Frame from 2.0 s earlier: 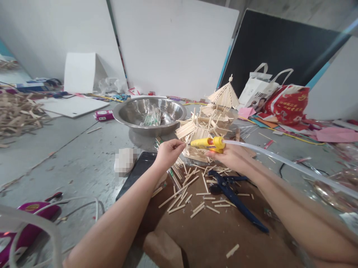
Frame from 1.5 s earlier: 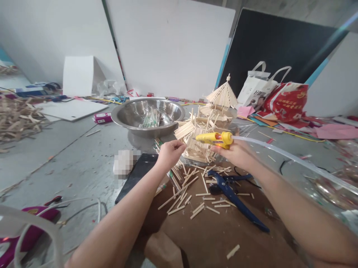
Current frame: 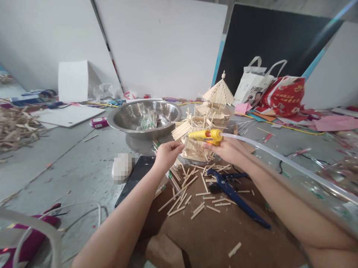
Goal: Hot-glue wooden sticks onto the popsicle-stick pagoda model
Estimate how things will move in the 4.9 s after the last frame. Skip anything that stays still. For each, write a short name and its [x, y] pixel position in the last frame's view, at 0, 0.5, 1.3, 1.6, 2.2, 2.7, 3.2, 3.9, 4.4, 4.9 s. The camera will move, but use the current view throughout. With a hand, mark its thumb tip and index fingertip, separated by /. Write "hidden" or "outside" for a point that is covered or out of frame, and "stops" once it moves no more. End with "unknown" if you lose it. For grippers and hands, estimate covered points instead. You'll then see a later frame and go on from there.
yellow hot glue gun: [208, 136] [223, 132] [237, 135] [239, 134] [246, 132] [247, 133] [244, 134] [244, 135] stops
short wooden stick: [235, 249] [235, 249] [235, 249] [235, 249] [235, 249] [235, 249] hidden hidden hidden [179, 145]
left hand: [184, 146]/[183, 150] [179, 143]/[182, 149] [185, 147]/[183, 153] [185, 146]/[182, 156] [202, 195]/[198, 198] [224, 223]/[218, 218] [229, 241]/[229, 239] [192, 201]/[193, 200] [191, 178]/[194, 179] [179, 142]/[180, 144]
right hand: [205, 144]/[204, 139] [218, 142]/[219, 144] [232, 143]/[230, 147] [234, 142]/[234, 148] [239, 142]/[238, 144] [240, 142]/[239, 144] [238, 144]/[237, 145] [237, 145]/[236, 145] [237, 145]/[235, 147] [236, 146]/[235, 150]

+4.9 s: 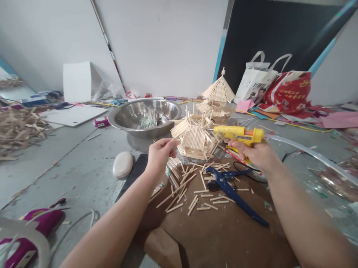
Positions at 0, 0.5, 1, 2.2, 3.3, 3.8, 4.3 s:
yellow hot glue gun: [241, 135] [238, 136] [237, 136] [234, 138] [205, 136] stops
right hand: [234, 144]/[233, 148] [231, 145]/[229, 146] [230, 146]/[229, 149] [227, 147]/[230, 152] [200, 143]/[202, 140] [199, 143]/[201, 138] [199, 146]/[201, 141]

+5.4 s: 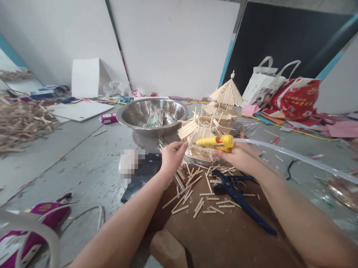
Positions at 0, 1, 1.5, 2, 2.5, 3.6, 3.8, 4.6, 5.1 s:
yellow hot glue gun: [217, 142] [230, 140] [232, 140] [240, 136] [300, 113] [318, 112] [316, 112] [300, 115] [293, 115]
blue-handled cutter: [233, 194] [233, 194] [233, 194] [233, 194] [233, 194] [233, 194] [233, 194] [229, 183] [234, 197]
left hand: [187, 144]/[187, 146] [188, 143]/[188, 149] [188, 143]/[188, 149] [182, 140]/[184, 144] [187, 141]/[186, 145] [187, 189]/[191, 193] [193, 185]/[197, 189] [263, 195]/[261, 195] [265, 231]/[253, 203]
right hand: [213, 152]/[212, 146] [225, 148]/[225, 149] [227, 148]/[226, 150] [233, 145]/[234, 149] [309, 118]/[282, 121] [327, 122]/[294, 125] [319, 121]/[293, 122] [298, 124]/[281, 126] [292, 123]/[277, 126]

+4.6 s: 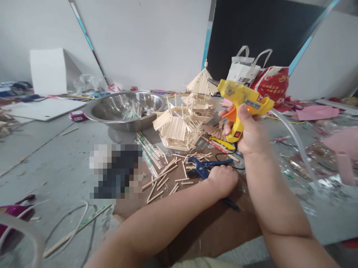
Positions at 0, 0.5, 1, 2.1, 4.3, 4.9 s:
yellow hot glue gun: hidden hidden hidden hidden [228, 137] [222, 141]
blue-handled cutter: [206, 170] [207, 182] [214, 196] [202, 197] stops
left hand: [233, 178]/[232, 177] [229, 207]/[222, 185] [226, 197]/[220, 179] [207, 176]/[201, 163] unknown
right hand: [242, 107]/[232, 110] [239, 107]/[230, 111] [240, 105]/[230, 109] [235, 108]/[228, 110] [228, 136]/[234, 140] [224, 127]/[227, 128]

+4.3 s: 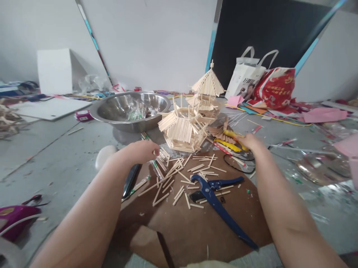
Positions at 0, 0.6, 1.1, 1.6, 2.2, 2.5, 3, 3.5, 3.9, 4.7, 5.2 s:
thin wooden stick: hidden hidden hidden hidden hidden hidden hidden hidden hidden [187, 155] [175, 145]
right hand: [233, 137]/[239, 142] [230, 128]/[233, 130] [224, 132]/[224, 130] [220, 135]/[219, 132] [218, 137]/[218, 134] [217, 138]/[217, 135] [215, 139]/[215, 137] [188, 178]/[188, 177] [176, 184]/[175, 182] [196, 152]/[196, 155] [199, 146]/[196, 142]

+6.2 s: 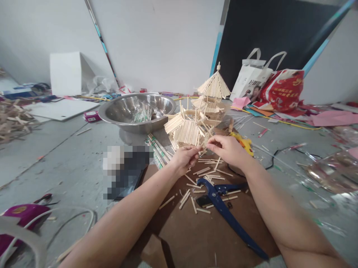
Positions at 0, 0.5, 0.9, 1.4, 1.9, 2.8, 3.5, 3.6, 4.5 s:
thin wooden stick: [202, 147] [202, 147] [202, 147] [203, 151] [190, 159] hidden hidden hidden hidden
thin wooden stick: hidden hidden hidden hidden hidden [194, 163] [194, 159] [193, 158] [199, 155]
left hand: [202, 147]/[201, 151] [200, 145]/[200, 149] [200, 145]/[200, 148] [201, 152]/[201, 157] [192, 161]/[186, 167] [179, 166]/[175, 171] [190, 164]/[187, 170] [192, 163]/[190, 169] [195, 164]/[196, 168]
right hand: [208, 146]/[207, 147] [207, 147]/[206, 148] [207, 148]/[206, 148] [213, 147]/[212, 148] [216, 160]/[215, 161] [200, 172]/[198, 174] [202, 164]/[199, 165] [203, 161]/[198, 162] [200, 156]/[202, 152]

